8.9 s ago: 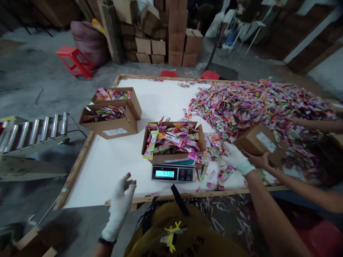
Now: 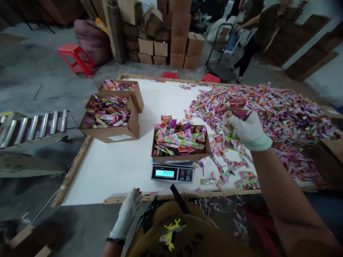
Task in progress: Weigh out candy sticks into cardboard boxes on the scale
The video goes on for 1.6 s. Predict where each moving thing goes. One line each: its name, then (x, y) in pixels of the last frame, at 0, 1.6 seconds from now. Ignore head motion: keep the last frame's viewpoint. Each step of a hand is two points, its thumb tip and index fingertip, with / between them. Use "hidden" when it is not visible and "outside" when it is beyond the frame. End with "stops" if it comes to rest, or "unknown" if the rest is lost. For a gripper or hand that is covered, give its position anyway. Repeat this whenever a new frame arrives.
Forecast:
right hand: (223, 114)/(221, 113) (220, 144)/(221, 146)

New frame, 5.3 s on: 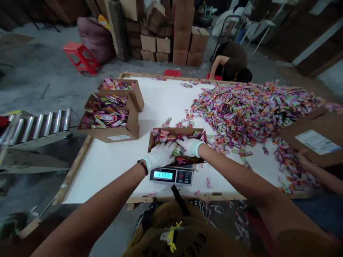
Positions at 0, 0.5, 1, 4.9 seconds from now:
left hand: (173, 158)/(175, 144) (173, 149)/(174, 142) (134, 149)/(132, 145) (118, 160)/(128, 161)
right hand: (183, 155)/(175, 142) (212, 136)/(208, 135) (205, 161)/(207, 163) (224, 154)/(231, 146)

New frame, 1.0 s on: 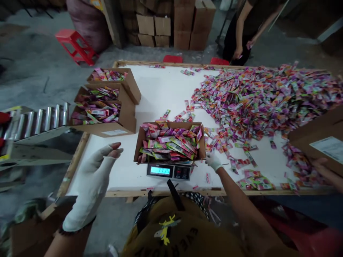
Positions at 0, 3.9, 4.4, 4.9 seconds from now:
left hand: (117, 150)/(117, 145) (108, 158)/(119, 159) (106, 172)/(117, 171) (123, 169)/(128, 168)
right hand: (203, 157)/(205, 160) (224, 151)/(233, 142) (207, 157)/(209, 153) (215, 140)/(214, 136)

